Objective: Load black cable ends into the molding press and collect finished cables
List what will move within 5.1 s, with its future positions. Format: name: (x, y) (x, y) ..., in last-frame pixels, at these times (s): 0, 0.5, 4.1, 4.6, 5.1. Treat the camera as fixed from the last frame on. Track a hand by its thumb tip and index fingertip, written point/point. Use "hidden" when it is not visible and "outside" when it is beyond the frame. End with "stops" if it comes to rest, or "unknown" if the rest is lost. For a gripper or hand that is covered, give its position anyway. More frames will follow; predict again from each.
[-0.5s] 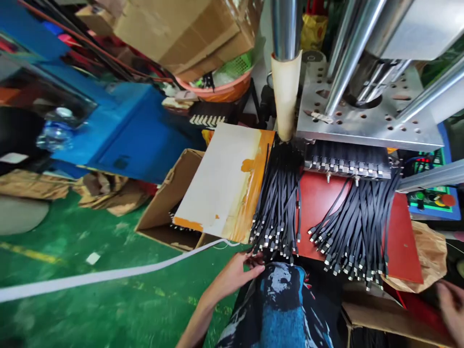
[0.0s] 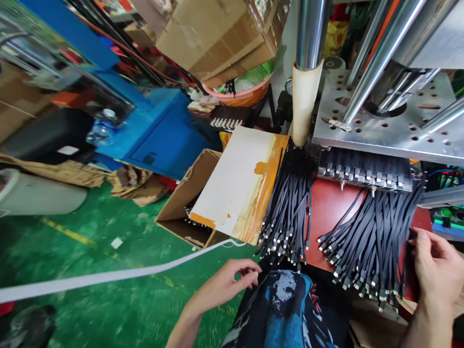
left hand: (260, 268)/(266, 275) (316, 202)/(303, 203) (261, 264)/(266, 237) (257, 263)/(266, 231) (265, 248)/(270, 227)

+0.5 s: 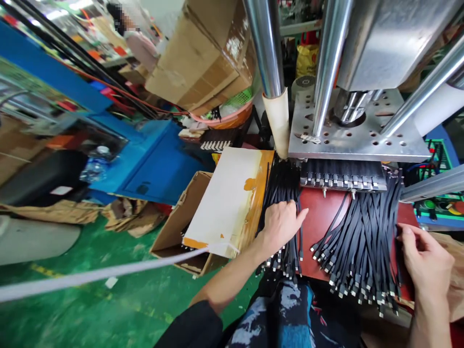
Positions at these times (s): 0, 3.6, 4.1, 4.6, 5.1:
left hand: (305, 212)/(294, 215) (258, 285)/(260, 255) (255, 284)/(259, 249) (260, 267)/(263, 244) (266, 280)/(265, 248)

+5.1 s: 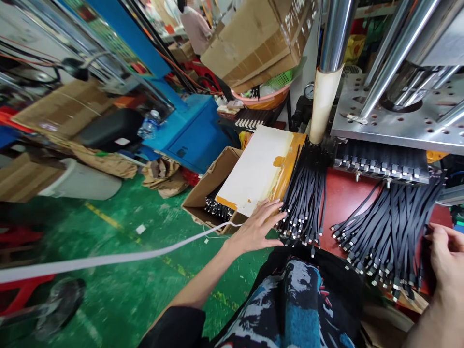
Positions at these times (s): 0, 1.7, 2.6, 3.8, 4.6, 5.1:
set of molded black cables: (381, 159) (381, 159) (362, 147) (344, 211) (265, 166) (267, 164)
left hand: (283, 243)/(288, 215) (299, 250)/(301, 213) (276, 188)/(275, 181) (353, 261)/(351, 276) (259, 180)/(260, 172) (261, 206)/(267, 198)
right hand: (438, 232)/(439, 225) (426, 226)/(424, 219) (391, 133)/(390, 134) outside (260, 154)/(269, 157) (312, 259)/(312, 271)

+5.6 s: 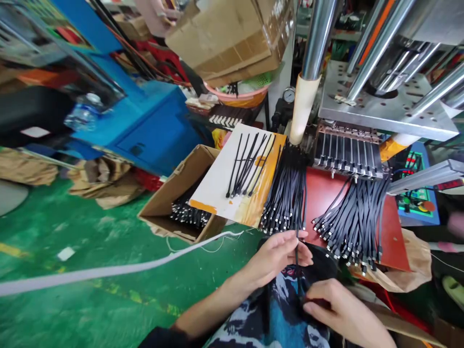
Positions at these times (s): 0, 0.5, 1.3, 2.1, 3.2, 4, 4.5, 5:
flat black cable: (298, 263) (299, 232) (330, 215) (331, 211) (323, 150) (321, 149) (324, 150) (321, 153)
flat black cable: hidden (338, 199) (330, 223) (338, 218) (331, 152) (328, 149) (331, 150) (328, 153)
left hand: (299, 243)/(307, 239) (305, 226)/(308, 236) (336, 219)/(339, 230) (353, 192)/(348, 201) (322, 136)/(323, 133) (319, 174)/(327, 162) (329, 153)/(328, 138) (329, 135)/(330, 135)

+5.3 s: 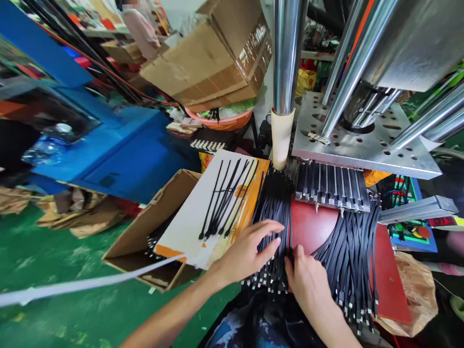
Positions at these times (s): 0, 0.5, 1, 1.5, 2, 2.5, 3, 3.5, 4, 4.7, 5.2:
flat black cable: (290, 237) (289, 244) (311, 258) (313, 305) (321, 267) (316, 267) (310, 255) (323, 191) (323, 187) (327, 183) (322, 186)
flat black cable: hidden (324, 257) (338, 275) (336, 256) (327, 261) (323, 265) (317, 256) (330, 191) (330, 187) (333, 183) (330, 187)
left hand: (278, 240)/(286, 232) (294, 258)/(296, 263) (322, 267)/(317, 276) (323, 309)/(318, 325) (334, 249)/(330, 261) (339, 247)/(332, 254) (331, 227)/(323, 236) (316, 168)/(316, 164) (312, 206)/(322, 199) (328, 196)/(328, 174) (325, 171)/(321, 165)
right hand: (293, 257)/(296, 258) (314, 257)/(321, 273) (332, 267)/(337, 284) (330, 257)/(320, 257) (318, 265)/(313, 278) (317, 258)/(310, 267) (309, 244)/(308, 258) (331, 193)/(337, 206) (321, 169)/(328, 176) (338, 182)/(328, 170) (334, 162)/(330, 155)

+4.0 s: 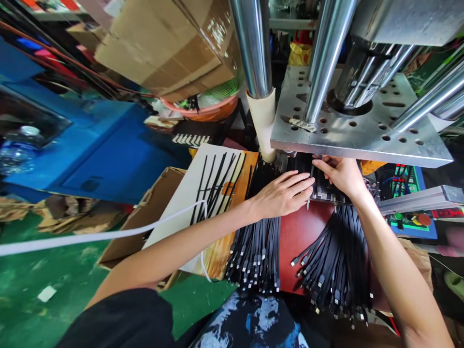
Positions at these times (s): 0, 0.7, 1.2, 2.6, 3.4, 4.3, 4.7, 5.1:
flat black cable: hidden hidden hidden (285, 237) (276, 275) (309, 266) (311, 275) (323, 262)
flat black cable: hidden hidden hidden hidden hidden (321, 277) (315, 273) (329, 267)
left hand: (303, 202)/(314, 193) (320, 190)/(320, 165) (317, 162)/(313, 154) (278, 285)/(277, 256) (269, 298)/(272, 289) (319, 281)/(317, 290) (322, 299)/(309, 311) (319, 294)/(321, 278)
right hand: (311, 161)/(321, 167) (332, 173)/(321, 161) (328, 151)/(324, 142) (291, 271)/(291, 277) (287, 275)/(286, 280) (314, 317)/(326, 341) (308, 321)/(309, 331) (316, 270)/(315, 287)

